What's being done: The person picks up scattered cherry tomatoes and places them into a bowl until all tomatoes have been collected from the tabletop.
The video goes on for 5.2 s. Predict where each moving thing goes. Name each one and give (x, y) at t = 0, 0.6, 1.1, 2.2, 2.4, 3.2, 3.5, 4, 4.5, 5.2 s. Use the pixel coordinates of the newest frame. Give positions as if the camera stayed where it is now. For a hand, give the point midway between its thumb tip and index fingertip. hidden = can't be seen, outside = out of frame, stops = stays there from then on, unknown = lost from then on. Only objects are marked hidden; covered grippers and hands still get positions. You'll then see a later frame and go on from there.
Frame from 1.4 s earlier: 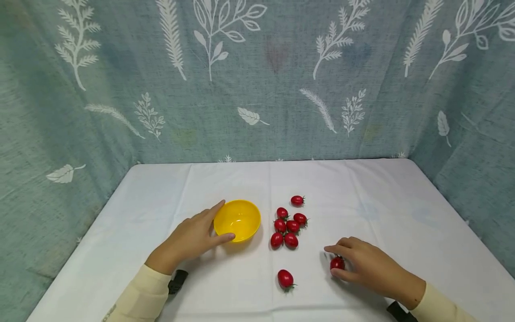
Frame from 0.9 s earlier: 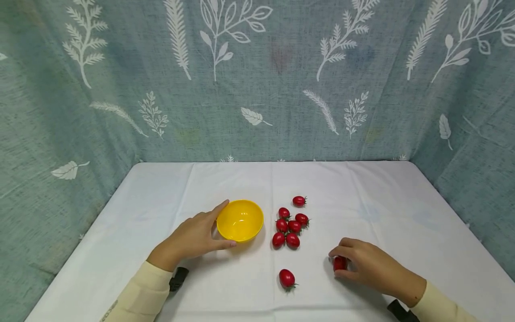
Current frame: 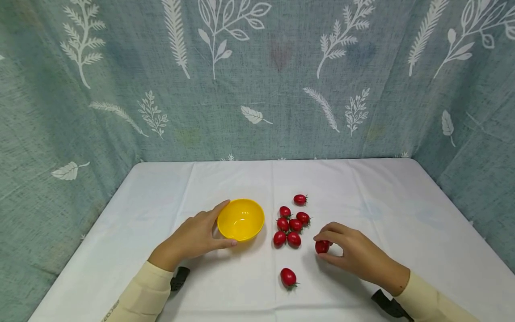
red cherry tomato: (322, 247) (294, 230) (270, 218) (247, 222) (244, 225) (243, 227) (243, 228) (238, 227) stops
right hand: (307, 250) (280, 233) (258, 219) (234, 226) (231, 228) (230, 229) (230, 228) (241, 218) (261, 208) (284, 196)

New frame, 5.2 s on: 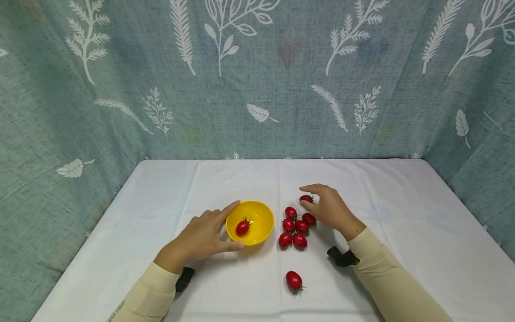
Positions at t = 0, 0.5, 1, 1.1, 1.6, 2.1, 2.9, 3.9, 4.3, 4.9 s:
red cherry tomato: (306, 200) (305, 200) (306, 202) (306, 203) (307, 204) (308, 202) (302, 196) (273, 209) (260, 215) (254, 217)
right hand: (290, 197) (296, 200) (297, 202) (297, 202) (296, 203) (297, 202) (292, 198) (262, 210) (251, 217) (245, 219)

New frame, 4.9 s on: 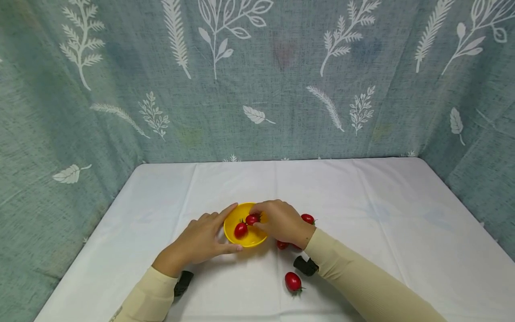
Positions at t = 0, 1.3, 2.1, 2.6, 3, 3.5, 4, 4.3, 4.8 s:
right hand: (242, 221) (243, 220) (277, 205) (291, 202) (296, 209) (296, 218) (296, 219) (296, 219) (293, 213)

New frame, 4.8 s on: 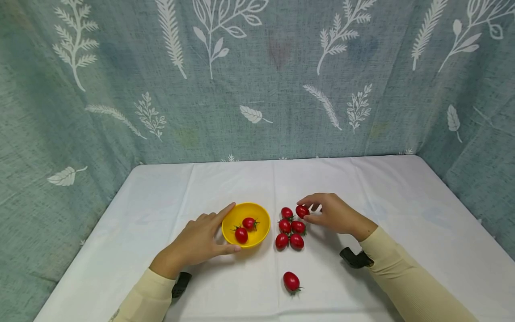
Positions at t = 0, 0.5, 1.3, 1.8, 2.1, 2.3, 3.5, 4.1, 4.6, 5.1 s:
red cherry tomato: (303, 211) (289, 211) (261, 216) (255, 221) (253, 224) (253, 226) (250, 229) stops
right hand: (291, 212) (278, 212) (250, 217) (244, 224) (243, 226) (242, 227) (240, 230) (242, 229) (262, 217) (278, 212)

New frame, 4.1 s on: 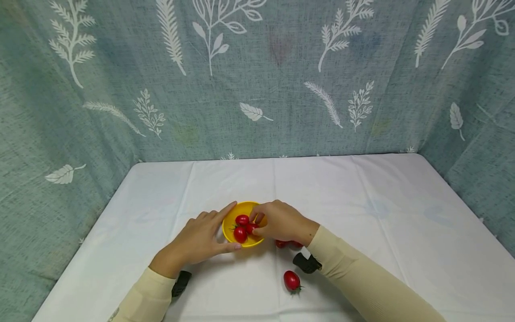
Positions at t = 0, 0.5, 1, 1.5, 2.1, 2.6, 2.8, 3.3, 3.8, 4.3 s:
red cherry tomato: hidden (286, 212) (286, 212) (286, 212) (287, 211) (288, 212) (288, 211) (286, 207) (269, 207) (257, 214)
right hand: (242, 228) (262, 216) (278, 210) (278, 213) (275, 214) (276, 214) (276, 213) (274, 209) (257, 210) (246, 217)

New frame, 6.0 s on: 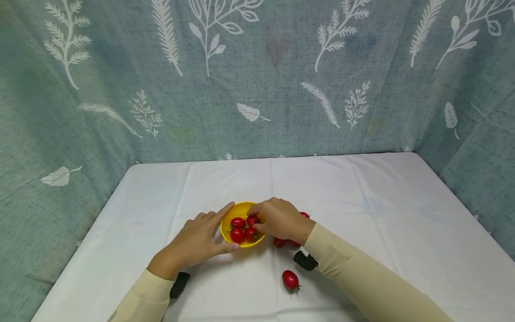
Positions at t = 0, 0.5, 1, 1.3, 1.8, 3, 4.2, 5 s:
red cherry tomato: (283, 225) (283, 225) (283, 225) (283, 225) (285, 223) (285, 220) (269, 214) (256, 222)
right hand: (241, 222) (259, 215) (274, 218) (273, 221) (273, 222) (273, 222) (256, 217) (243, 225)

